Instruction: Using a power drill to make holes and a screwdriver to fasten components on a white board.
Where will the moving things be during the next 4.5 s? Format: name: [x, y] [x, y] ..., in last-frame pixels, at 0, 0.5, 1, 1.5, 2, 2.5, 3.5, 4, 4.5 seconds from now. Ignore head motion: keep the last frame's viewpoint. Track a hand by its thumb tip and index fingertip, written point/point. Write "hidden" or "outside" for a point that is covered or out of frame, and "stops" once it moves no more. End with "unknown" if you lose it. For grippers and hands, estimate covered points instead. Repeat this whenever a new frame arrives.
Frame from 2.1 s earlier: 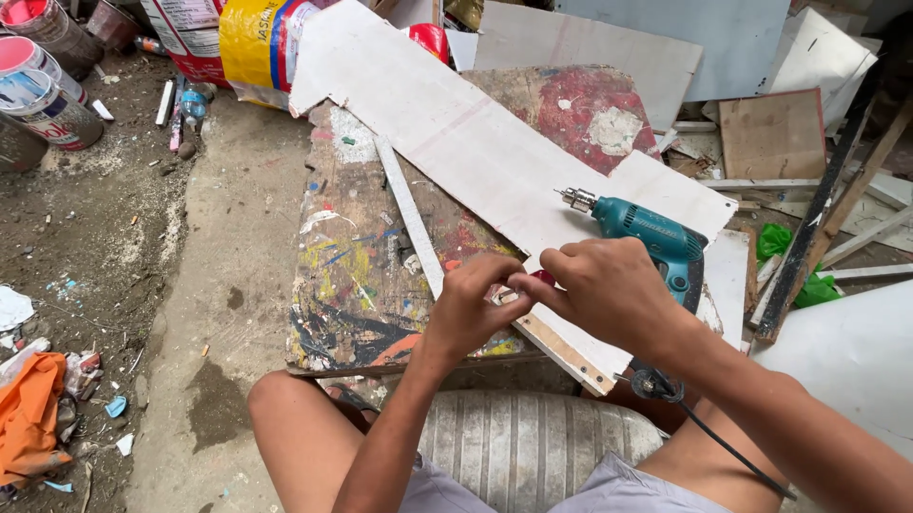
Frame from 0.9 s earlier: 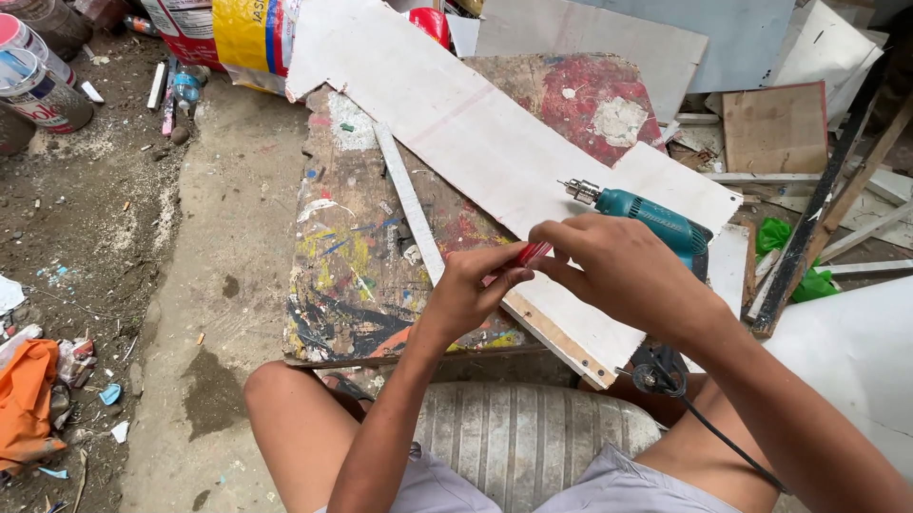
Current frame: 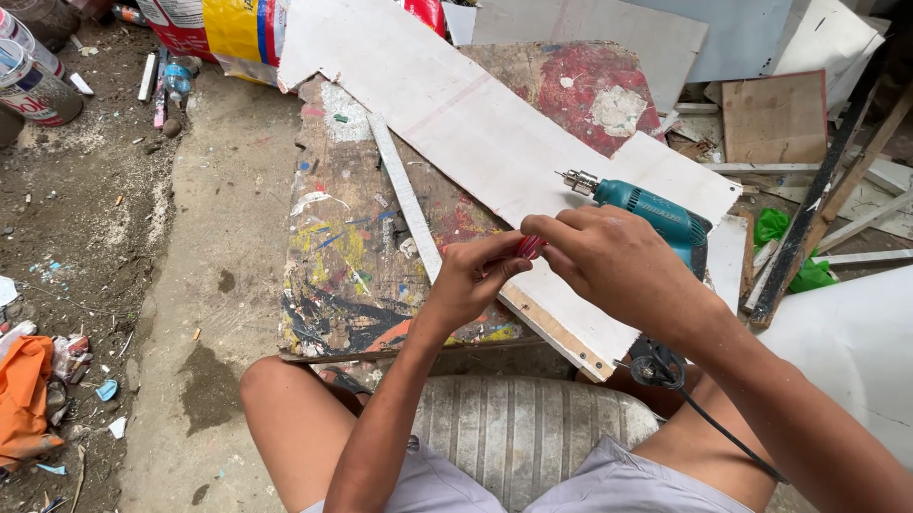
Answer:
red-handled screwdriver: [529, 247] [531, 242] [517, 255] [522, 252] [516, 260] [533, 249] [530, 255] [526, 256] [531, 248]
left hand: [524, 260]/[535, 234] [533, 271]/[533, 250] [531, 268]/[529, 248] [529, 265]/[517, 254] [528, 266]/[534, 256] [524, 255]/[532, 247] [528, 266]/[537, 247] [538, 272]/[547, 247] [532, 264]/[530, 244]
right hand: [546, 253]/[521, 229] [517, 251]/[540, 243] [522, 258]/[527, 244] [528, 252]/[535, 245] [527, 260]/[530, 255] [528, 260]/[540, 246] [530, 263]/[547, 251] [530, 264]/[539, 251] [525, 250]/[552, 246]

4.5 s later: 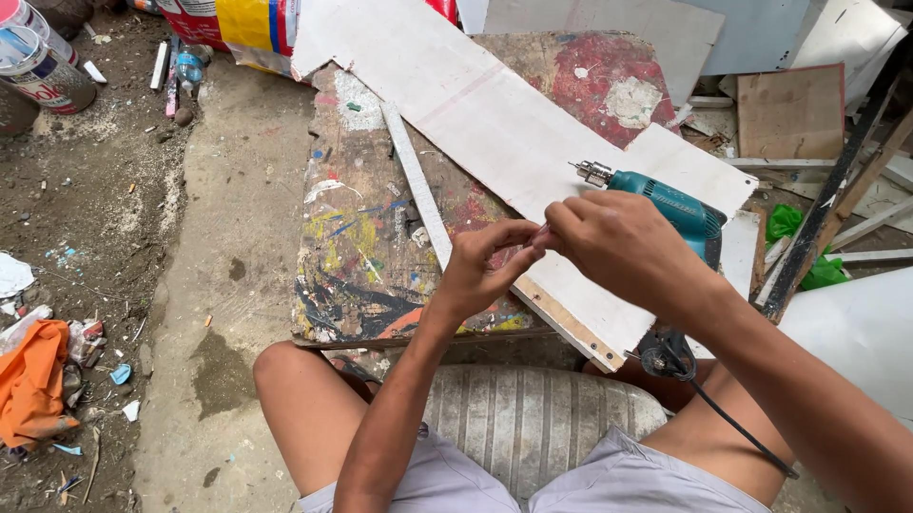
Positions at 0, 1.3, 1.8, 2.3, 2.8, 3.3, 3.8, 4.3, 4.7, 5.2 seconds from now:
red-handled screwdriver: [544, 237] [527, 250] [528, 251] [531, 241] [540, 235] [524, 239] [515, 255] [536, 238] [528, 240] [522, 249]
left hand: [544, 252]/[543, 233] [543, 269]/[546, 238] [546, 261]/[543, 232] [534, 260]/[541, 235] [535, 253]/[550, 226] [533, 250]/[524, 242] [540, 264]/[536, 263] [546, 252]/[542, 241] [520, 248]/[529, 230] [544, 259]/[536, 251]
right hand: [538, 238]/[565, 234] [518, 234]/[560, 233] [524, 236]/[556, 231] [525, 240]/[553, 235] [535, 242]/[551, 233] [521, 246]/[525, 227] [518, 253]/[534, 247] [532, 223]/[573, 232] [551, 235]/[548, 221] [515, 242]/[544, 241]

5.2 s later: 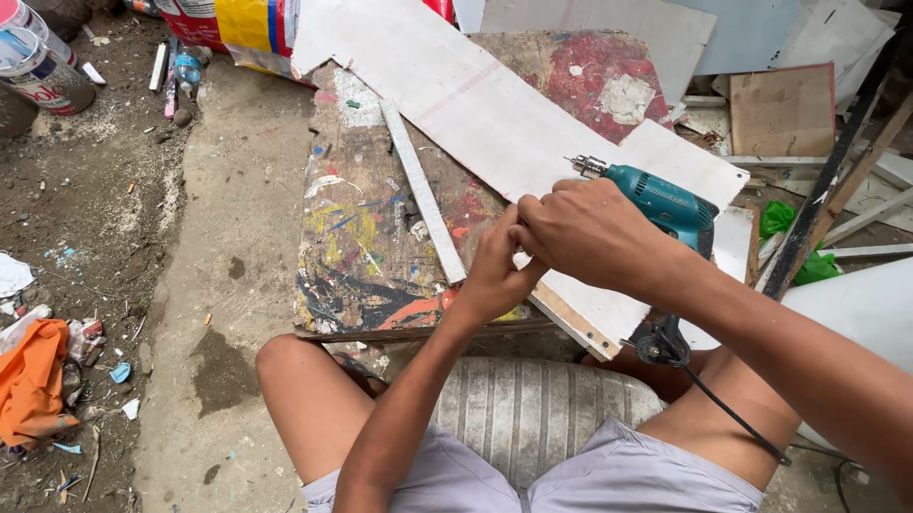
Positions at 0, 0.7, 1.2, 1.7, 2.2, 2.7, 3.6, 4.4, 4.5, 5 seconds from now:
left hand: [547, 247]/[538, 239] [551, 273]/[535, 248] [560, 246]/[542, 246] [557, 249]/[539, 242] [555, 238]/[534, 232] [553, 246]/[527, 235] [546, 234]/[535, 244] [560, 255]/[543, 246] [563, 250]/[538, 248] [563, 260]/[536, 252]
right hand: [518, 228]/[547, 228] [549, 230]/[552, 232] [518, 219]/[556, 230] [557, 229]/[560, 227] [518, 196]/[554, 227] [545, 218]/[543, 211] [523, 215]/[554, 216] [533, 226]/[553, 219] [537, 217]/[555, 219] [536, 240]/[547, 222]

